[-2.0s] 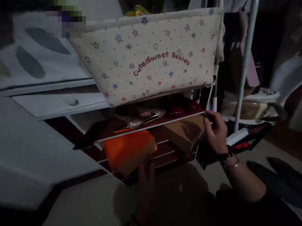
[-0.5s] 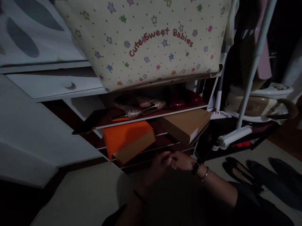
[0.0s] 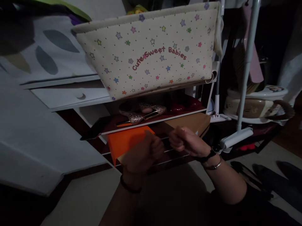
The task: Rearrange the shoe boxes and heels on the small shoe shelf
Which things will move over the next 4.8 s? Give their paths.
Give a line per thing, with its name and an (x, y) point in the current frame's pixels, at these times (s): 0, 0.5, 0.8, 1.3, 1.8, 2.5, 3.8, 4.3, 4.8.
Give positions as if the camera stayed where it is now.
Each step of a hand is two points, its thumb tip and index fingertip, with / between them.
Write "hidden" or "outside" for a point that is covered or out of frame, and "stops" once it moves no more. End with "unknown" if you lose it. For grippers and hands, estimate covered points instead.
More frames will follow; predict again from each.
brown cardboard shoe box: (191, 124) (191, 124) (191, 124) (191, 124) (191, 124) (187, 129) (182, 136) (182, 136) (195, 158)
left hand: (149, 129)/(152, 150) (134, 131)/(148, 154) (133, 134)/(149, 155) (131, 136)/(147, 157) (167, 146)/(160, 149) (176, 147)/(178, 147) (164, 154)/(171, 151) (165, 154)/(172, 152) (163, 153)/(173, 153)
right hand: (176, 128)/(181, 144) (193, 122)/(188, 149) (194, 121)/(189, 148) (193, 122)/(189, 149) (173, 141)/(183, 147) (198, 134)/(199, 124) (181, 158)/(172, 153) (181, 163)/(171, 159) (199, 195)/(193, 195)

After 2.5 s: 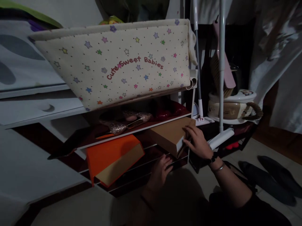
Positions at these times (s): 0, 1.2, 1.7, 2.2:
brown cardboard shoe box: (173, 135) (168, 143) (168, 144) (181, 166)
left hand: (164, 154)/(166, 155) (151, 163)/(158, 160) (151, 164)/(160, 161) (149, 164)/(160, 161)
right hand: (185, 139)/(184, 129) (168, 166)/(158, 162) (169, 172)/(157, 169) (186, 206)/(177, 209)

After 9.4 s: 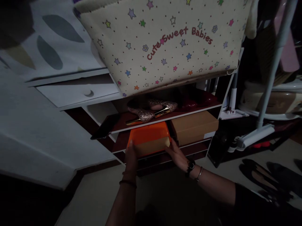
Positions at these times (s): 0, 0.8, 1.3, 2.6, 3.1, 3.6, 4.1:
glittery gold high heel: (142, 115) (142, 115) (142, 115) (134, 110) (133, 110) (138, 110) (138, 110)
glittery gold high heel: (164, 107) (164, 107) (164, 107) (162, 104) (154, 106) stops
left hand: (131, 141)/(137, 142) (131, 141)/(136, 140) (131, 141)/(138, 140) (140, 114)/(137, 105) (138, 107)/(131, 101) (144, 118)/(130, 107) (143, 119)/(130, 107)
right hand: (165, 146)/(166, 137) (168, 143)/(168, 136) (171, 154)/(170, 144) (161, 104)/(163, 100) (151, 107)/(157, 97) (155, 117)/(156, 100) (156, 118)/(158, 102)

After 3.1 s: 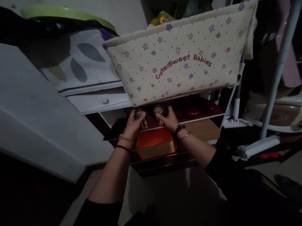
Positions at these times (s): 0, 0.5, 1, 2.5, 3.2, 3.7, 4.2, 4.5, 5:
dark red high heel: (193, 111) (193, 111) (193, 111) (178, 107) (177, 108) (177, 108) (179, 109) stops
dark red high heel: (210, 109) (210, 109) (210, 109) (199, 102) (192, 105) stops
left hand: (145, 114)/(139, 108) (149, 124)/(138, 113) (148, 124)/(138, 113) (183, 109)/(174, 102) (182, 114)/(170, 105) (182, 115)/(170, 106) unknown
right hand: (156, 115)/(162, 105) (160, 123)/(161, 107) (160, 124)/(163, 108) (194, 105)/(196, 95) (191, 113)/(192, 100) (190, 113)/(192, 100) (191, 114)/(196, 101) (199, 120)/(200, 109) (184, 161)/(184, 162)

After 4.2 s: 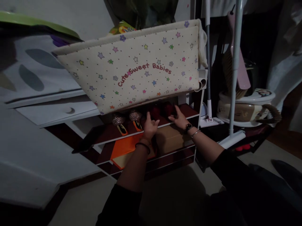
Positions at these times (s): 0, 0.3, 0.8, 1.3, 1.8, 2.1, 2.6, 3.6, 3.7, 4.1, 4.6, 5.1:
brown cardboard shoe box: (173, 139) (173, 139) (173, 139) (173, 139) (173, 139) (173, 139) (173, 139) (173, 139) (173, 139) (173, 139) (171, 137) (178, 135)
right hand: (168, 118)/(173, 105) (173, 124)/(175, 113) (162, 166)/(162, 167) (157, 158)/(156, 151) (171, 182)/(174, 130) (171, 184)/(176, 131) (166, 159)/(166, 160) (168, 161)/(171, 172) (169, 160)/(172, 170) (172, 159)/(171, 161) (177, 148)/(174, 134) (181, 152)/(174, 143)

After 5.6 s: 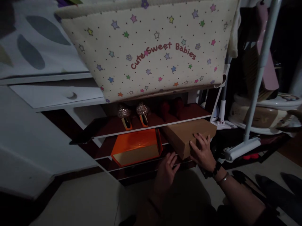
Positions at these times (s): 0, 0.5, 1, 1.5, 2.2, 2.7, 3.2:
brown cardboard shoe box: (190, 136) (190, 136) (189, 141) (208, 178) (190, 152) (180, 144) (182, 140)
orange shoe box: (137, 147) (131, 148) (124, 150) stops
left hand: (167, 155)/(171, 152) (151, 158)/(153, 158) (142, 165)/(142, 166) (144, 165)/(146, 163) (143, 167)/(143, 167) (134, 173)/(132, 170) (123, 169)/(125, 166)
right hand: (191, 152)/(187, 142) (193, 151)/(188, 144) (191, 160)/(184, 154) (228, 212)/(241, 209) (212, 166)/(207, 159) (192, 144)/(192, 142) (155, 185)/(157, 165)

